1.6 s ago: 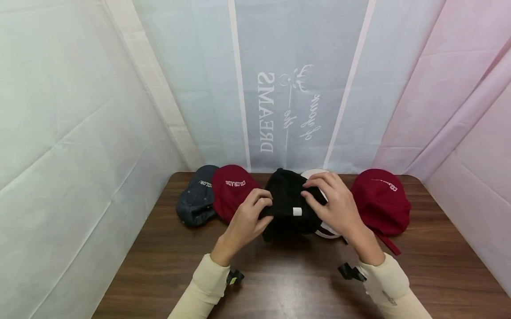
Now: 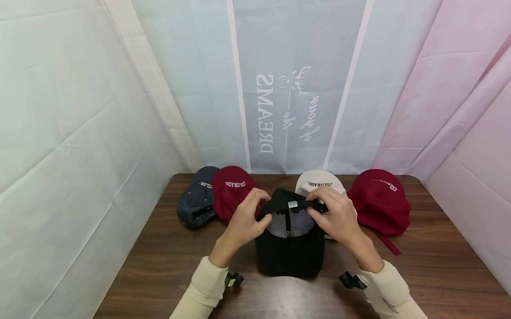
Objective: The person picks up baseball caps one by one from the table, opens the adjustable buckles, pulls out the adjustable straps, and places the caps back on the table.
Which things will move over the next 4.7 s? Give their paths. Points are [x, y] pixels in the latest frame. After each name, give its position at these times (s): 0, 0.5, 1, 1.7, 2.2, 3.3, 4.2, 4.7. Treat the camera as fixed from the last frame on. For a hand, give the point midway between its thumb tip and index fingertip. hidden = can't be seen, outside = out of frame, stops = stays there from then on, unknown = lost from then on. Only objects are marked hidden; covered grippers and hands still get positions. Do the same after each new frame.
black baseball cap: [290, 235] [292, 243] [292, 246] [293, 247] [296, 251] stops
left hand: [274, 208] [291, 206] [303, 211] [296, 206] stops
right hand: [315, 204] [310, 204] [309, 205] [307, 206] [303, 209] stops

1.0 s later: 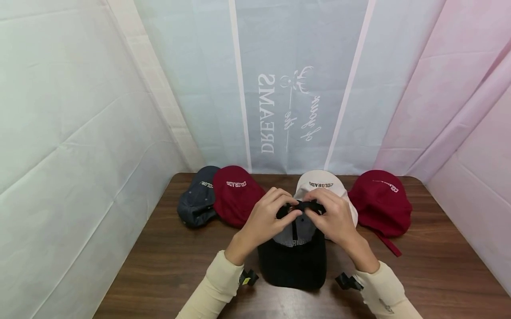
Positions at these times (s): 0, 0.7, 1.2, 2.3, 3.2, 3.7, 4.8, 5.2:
left hand: [304, 210] [297, 206] [297, 207] [297, 206] [297, 204] [297, 204] [286, 199] [288, 198]

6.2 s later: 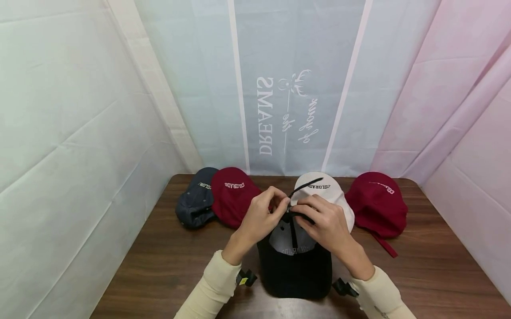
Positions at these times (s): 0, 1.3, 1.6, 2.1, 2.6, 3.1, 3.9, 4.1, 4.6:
black baseball cap: [295, 252] [290, 250] [288, 251] [287, 252] [287, 252] [286, 254] stops
left hand: [292, 203] [291, 210] [288, 210] [286, 211] [287, 210] [286, 211] [280, 211] stops

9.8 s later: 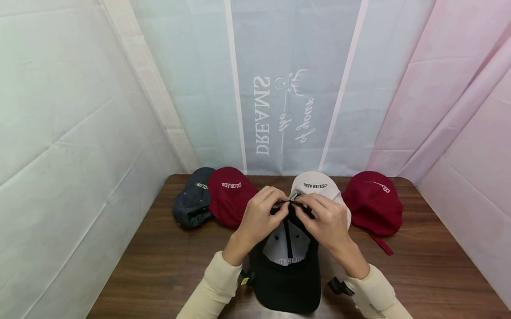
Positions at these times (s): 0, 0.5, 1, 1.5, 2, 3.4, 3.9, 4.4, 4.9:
black baseball cap: [285, 259] [286, 260] [286, 259] [285, 259] [290, 255] [294, 251] [294, 252] [293, 252] [289, 254]
left hand: [291, 203] [291, 203] [289, 203] [288, 204] [275, 200] [289, 211] [288, 205] stops
right hand: [301, 204] [303, 204] [303, 203] [303, 203] [312, 198] [313, 196] [314, 196] [311, 199] [309, 202]

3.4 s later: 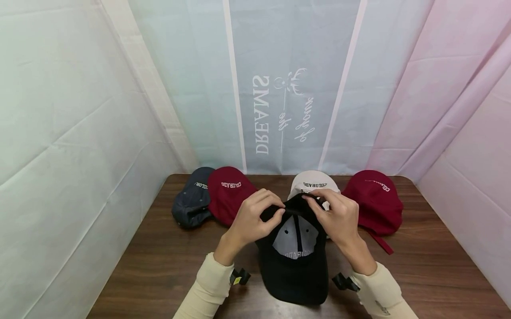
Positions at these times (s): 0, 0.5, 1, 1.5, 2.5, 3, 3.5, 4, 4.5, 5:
black baseball cap: [293, 251] [293, 252] [292, 252] [289, 254] [277, 241] [270, 232] [264, 227] [263, 224] [265, 213] [266, 205]
left hand: [288, 211] [288, 205] [290, 203] [286, 202] [269, 188] [261, 181] [257, 178] [254, 177] [251, 174] [249, 171]
right hand: [313, 196] [313, 196] [311, 199] [308, 202] [306, 209] [305, 224] [302, 233] [300, 229] [301, 221] [301, 213]

